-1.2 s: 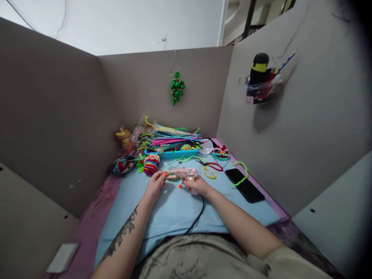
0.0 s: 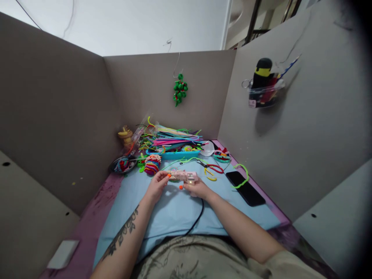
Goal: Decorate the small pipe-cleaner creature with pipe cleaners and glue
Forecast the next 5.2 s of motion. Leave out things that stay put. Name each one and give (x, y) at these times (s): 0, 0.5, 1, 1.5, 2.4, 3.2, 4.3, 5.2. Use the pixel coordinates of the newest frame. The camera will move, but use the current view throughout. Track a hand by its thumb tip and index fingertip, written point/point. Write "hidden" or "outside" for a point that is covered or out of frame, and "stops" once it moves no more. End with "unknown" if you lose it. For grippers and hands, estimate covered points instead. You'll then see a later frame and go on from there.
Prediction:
pink hot glue gun: (187, 177) (187, 177) (188, 177) (188, 178) (188, 180) (187, 181) (196, 169) (196, 169)
right hand: (183, 186)/(178, 176) (183, 186)/(179, 176) (183, 186)/(179, 177) (183, 187)/(180, 182) (182, 188)/(176, 178) (182, 189)/(177, 181) (191, 174)/(189, 176) (190, 171)/(188, 174)

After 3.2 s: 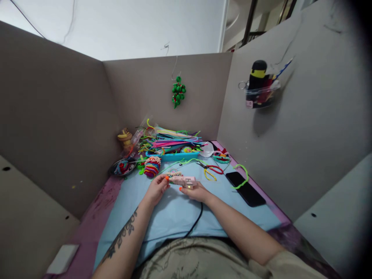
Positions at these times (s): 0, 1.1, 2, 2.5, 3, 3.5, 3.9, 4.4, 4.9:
pink hot glue gun: (187, 182) (195, 170) (195, 170) (195, 169) (195, 169) (192, 171) stops
small orange pipe-cleaner piece: (167, 178) (168, 178) (173, 176) (174, 176) (175, 177) (180, 181) stops
left hand: (168, 179)/(168, 178) (169, 179)/(168, 177) (170, 176)/(172, 176) (172, 178)/(173, 179) (176, 178)/(176, 181) (183, 182)/(180, 187) (183, 185)/(179, 190) (183, 184)/(182, 187) (182, 181)/(180, 181)
right hand: (182, 191)/(177, 182) (190, 176)/(188, 177) (189, 173)/(187, 175) (189, 174)/(187, 176) (185, 178)/(186, 173) (183, 182)/(182, 175) (182, 183)/(182, 181) stops

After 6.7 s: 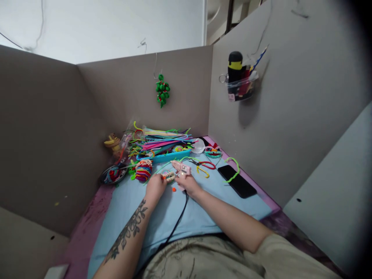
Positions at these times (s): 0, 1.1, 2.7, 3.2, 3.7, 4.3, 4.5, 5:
pink hot glue gun: (183, 170) (184, 169) (186, 169) (184, 173) (183, 176) (181, 179) stops
small orange pipe-cleaner piece: (174, 189) (174, 189) hidden (159, 175) stops
left hand: (164, 180)/(163, 181) (165, 175)/(168, 172) (175, 189)/(176, 188) (159, 175)/(160, 173) stops

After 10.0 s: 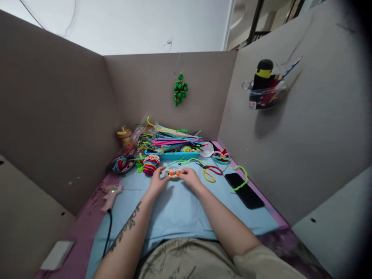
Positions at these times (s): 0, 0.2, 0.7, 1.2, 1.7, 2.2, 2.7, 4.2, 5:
left hand: (170, 177)/(166, 168) (175, 182)/(170, 164) (175, 179)/(169, 162) (174, 177)/(170, 162) (174, 177)/(171, 163) (173, 177)/(167, 162) (173, 177)/(168, 162) (170, 174)/(167, 166) (170, 173)/(168, 165)
right hand: (180, 176)/(181, 177) (179, 176)/(180, 177) (179, 178)/(180, 179) (176, 179)/(181, 179) (176, 178)/(180, 178) (175, 175)/(176, 176) (177, 176)/(176, 175) (175, 172)/(174, 168) (176, 173)/(177, 166)

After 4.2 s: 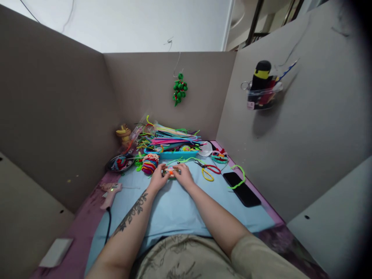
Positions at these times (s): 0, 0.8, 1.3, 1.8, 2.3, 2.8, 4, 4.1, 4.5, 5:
left hand: (169, 173)/(166, 165) (169, 172)/(167, 164) (164, 170)/(163, 163) (170, 173)/(168, 163) (167, 171)/(165, 161) (169, 171)/(165, 162) (165, 173)/(165, 173) stops
right hand: (174, 171)/(173, 167) (175, 172)/(176, 165) (179, 169)/(179, 163) (175, 173)/(174, 165) (175, 174)/(175, 163) (174, 171)/(176, 163) (182, 169)/(182, 164) (182, 170)/(181, 165) (178, 172)/(178, 172) (179, 172)/(178, 173)

